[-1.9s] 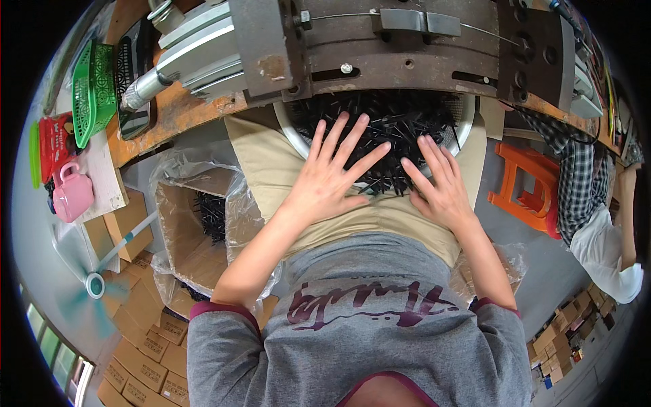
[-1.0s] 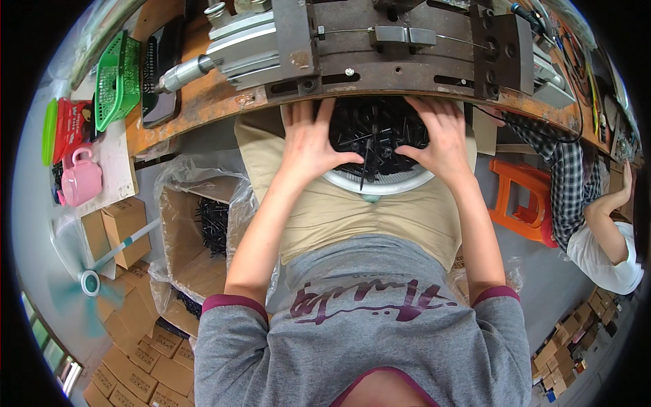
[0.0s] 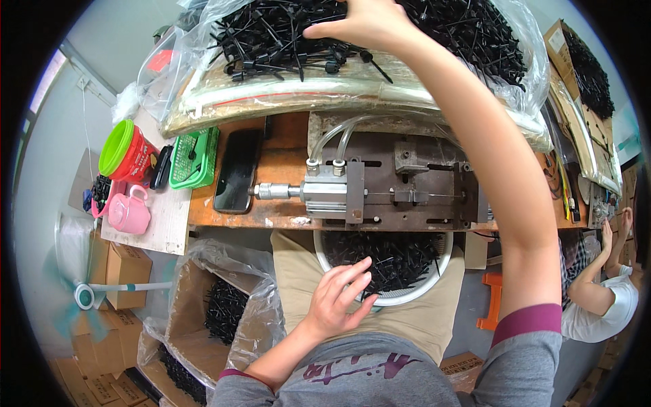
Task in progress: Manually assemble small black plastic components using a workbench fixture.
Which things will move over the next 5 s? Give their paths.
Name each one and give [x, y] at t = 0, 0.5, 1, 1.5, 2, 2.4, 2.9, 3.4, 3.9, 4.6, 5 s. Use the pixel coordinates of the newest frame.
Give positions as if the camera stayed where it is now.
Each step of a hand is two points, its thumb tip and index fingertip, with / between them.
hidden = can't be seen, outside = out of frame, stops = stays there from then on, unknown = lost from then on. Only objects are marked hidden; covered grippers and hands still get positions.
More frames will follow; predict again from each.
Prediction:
black plastic stem with cap: hidden hidden hidden hidden [421, 71] [411, 85] [411, 197] [412, 192] [393, 219] [389, 272] [235, 229]
black plastic stem with cap: hidden hidden hidden hidden [461, 86] [483, 91] [487, 139] [461, 196] [411, 192] hidden hidden
left hand: [372, 296]/[369, 273] [364, 293]/[360, 271] [369, 294]/[369, 273] [372, 156]/[378, 128] [429, 82]/[411, 61] [413, 100]/[410, 70] [404, 249]/[409, 233] [406, 245]/[412, 228] [387, 264]/[391, 242] [380, 296]/[381, 282] [247, 240]/[230, 228]
right hand: [313, 33]/[347, 2] [312, 34]/[344, 1] [396, 43]/[389, 8] [471, 58]/[458, 42] [466, 92]/[466, 85] [487, 96]/[487, 87] [497, 171]/[492, 141] [450, 232]/[461, 208] [412, 244]/[415, 231] [401, 225]/[388, 214] [338, 135]/[323, 118]

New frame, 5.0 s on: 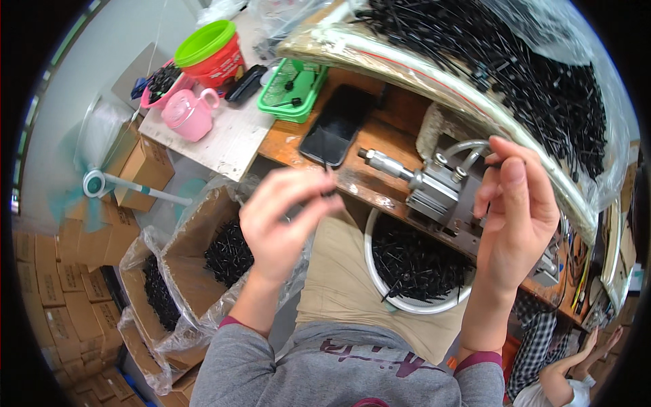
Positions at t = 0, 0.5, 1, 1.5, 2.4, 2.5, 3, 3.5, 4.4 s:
black plastic stem with cap: hidden hidden hidden [527, 125] [497, 219] [487, 225] [483, 221] hidden hidden
black plastic stem with cap: hidden hidden hidden hidden [561, 137] [575, 157] [556, 222] [480, 223] hidden
black plastic stem with cap: hidden hidden hidden hidden hidden hidden hidden [514, 114] [499, 219]
left hand: [332, 201]/[326, 182] [333, 148]/[307, 107] [398, 158]/[405, 140] [525, 126]/[521, 114] [474, 260]/[490, 245] [465, 266]/[475, 251] [461, 265]/[472, 252] [506, 99]/[514, 95] [476, 270]/[489, 251]
right hand: [505, 160]/[493, 136] outside [512, 182]/[516, 177] [536, 137]/[541, 140] [563, 147]/[564, 137] [565, 158]/[567, 143] [543, 246]/[556, 225] [464, 270]/[475, 262] [537, 123]/[537, 107]

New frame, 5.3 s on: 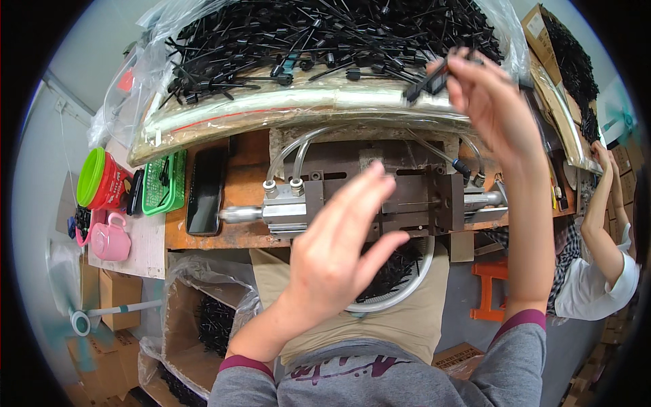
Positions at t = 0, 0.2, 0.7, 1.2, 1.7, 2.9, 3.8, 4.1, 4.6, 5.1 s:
bunch of black plastic stems: [437, 75] [438, 169] [455, 210] [460, 207] [455, 256] hidden hidden hidden hidden hidden
black plastic stem with cap: hidden [415, 186] [434, 223] [407, 234] [380, 206] hidden hidden hidden hidden hidden
black plastic stem with cap: hidden hidden hidden hidden [440, 238] [376, 221] hidden hidden hidden hidden
black plastic stem with cap: hidden [477, 177] [487, 209] [480, 204] [474, 281] [390, 239] [379, 205] [395, 214] hidden hidden
bunch of black plastic stems: hidden hidden hidden hidden hidden hidden [420, 28] [438, 6] [392, 197] [378, 249]
left hand: [394, 235]/[389, 181] [388, 236]/[398, 206] [377, 256]/[381, 238] [390, 283]/[398, 260] [390, 263]/[389, 238] [384, 278]/[388, 251] [382, 255]/[379, 241] [392, 278]/[391, 254] [412, 250]/[402, 200] [380, 247]/[393, 257]
right hand: [457, 59]/[445, 69] [427, 164]/[413, 160] [440, 210]/[435, 198] [433, 211]/[425, 201] [439, 236]/[439, 218] [426, 181]/[423, 141] [423, 40]/[424, 29] [427, 11]/[428, 13] [385, 189]/[377, 176] [391, 278]/[391, 254]

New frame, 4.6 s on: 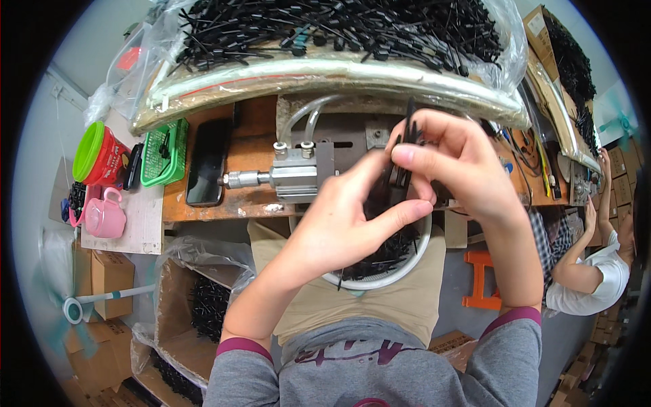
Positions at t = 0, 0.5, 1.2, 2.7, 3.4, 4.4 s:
bunch of black plastic stems: [404, 158] [385, 215] [321, 205] [327, 229] [369, 226] hidden
black plastic stem with cap: hidden [395, 215] [385, 176] hidden hidden hidden
black plastic stem with cap: hidden hidden hidden [389, 191] [388, 176] [388, 176]
black plastic stem with cap: hidden hidden hidden hidden [377, 221] [370, 181]
left hand: [423, 210]/[411, 163] [388, 212]/[399, 225] [333, 214]/[353, 221] [351, 226]/[365, 208] [343, 207]/[392, 205] [377, 232]/[377, 210]
right hand: [400, 147]/[389, 138] [398, 246]/[400, 218] [392, 227]/[390, 210] [400, 236]/[398, 220] [389, 280]/[376, 255] [438, 72]/[436, 57]

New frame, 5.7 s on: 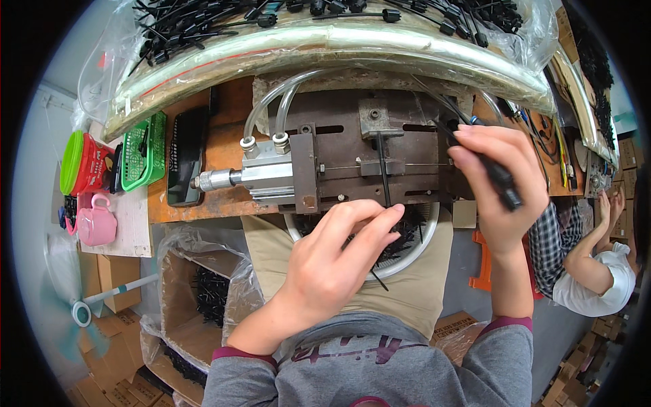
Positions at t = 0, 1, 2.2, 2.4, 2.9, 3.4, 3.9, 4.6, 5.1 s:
bunch of black plastic stems: [486, 165] [486, 181] [464, 214] [472, 221] hidden hidden hidden hidden hidden
black plastic stem with cap: hidden hidden hidden hidden hidden [443, 192] [379, 165] hidden hidden
black plastic stem with cap: hidden hidden hidden hidden hidden hidden [393, 21] [377, 168] [381, 158]
left hand: [381, 240]/[393, 212] [395, 286]/[399, 249] [383, 232]/[389, 211] [381, 225]/[385, 203] [386, 242]/[390, 216] [388, 233]/[390, 205] [408, 34]/[381, 14] [377, 236]/[382, 215] [380, 223]/[383, 207]
right hand: [460, 148]/[466, 132] [502, 155]/[480, 144] [445, 209]/[448, 185] [452, 213]/[457, 191] [436, 204]/[466, 164] [425, 237]/[442, 217] [385, 223]/[388, 213] outside [415, 9]/outside

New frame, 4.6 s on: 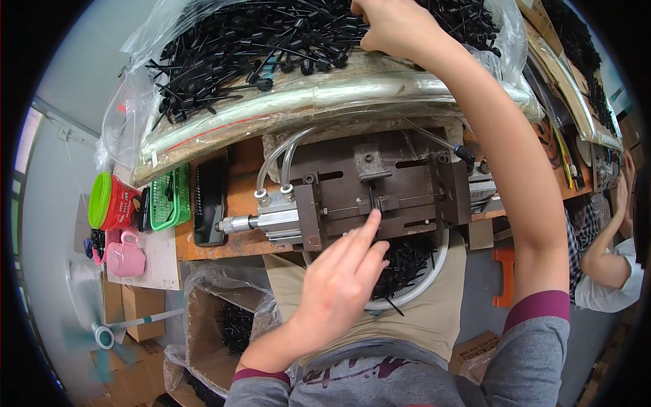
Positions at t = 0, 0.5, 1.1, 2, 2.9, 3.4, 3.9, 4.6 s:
black plastic stem with cap: [374, 206] [379, 195] [397, 226] hidden hidden hidden hidden hidden
bunch of black plastic stems: hidden [377, 41] [370, 54] [407, 57] [455, 202] [470, 184] [479, 254] [462, 233]
black plastic stem with cap: hidden hidden hidden hidden [379, 199] [376, 218] hidden hidden
black plastic stem with cap: hidden hidden hidden hidden [430, 227] [406, 275] [381, 201] hidden
left hand: [379, 266]/[381, 248] [384, 255]/[383, 240] [398, 288]/[399, 270] [377, 145]/[387, 104] [385, 252]/[385, 235] [400, 312]/[400, 278] [385, 254]/[386, 235] [382, 263]/[386, 242]
right hand: [367, 34]/[363, 18] [392, 49]/[393, 34] [388, 66]/[383, 52] [399, 46]/[388, 43] [480, 164]/[461, 159] [471, 166]/[450, 162] [466, 221]/[456, 203] [438, 239]/[450, 197]

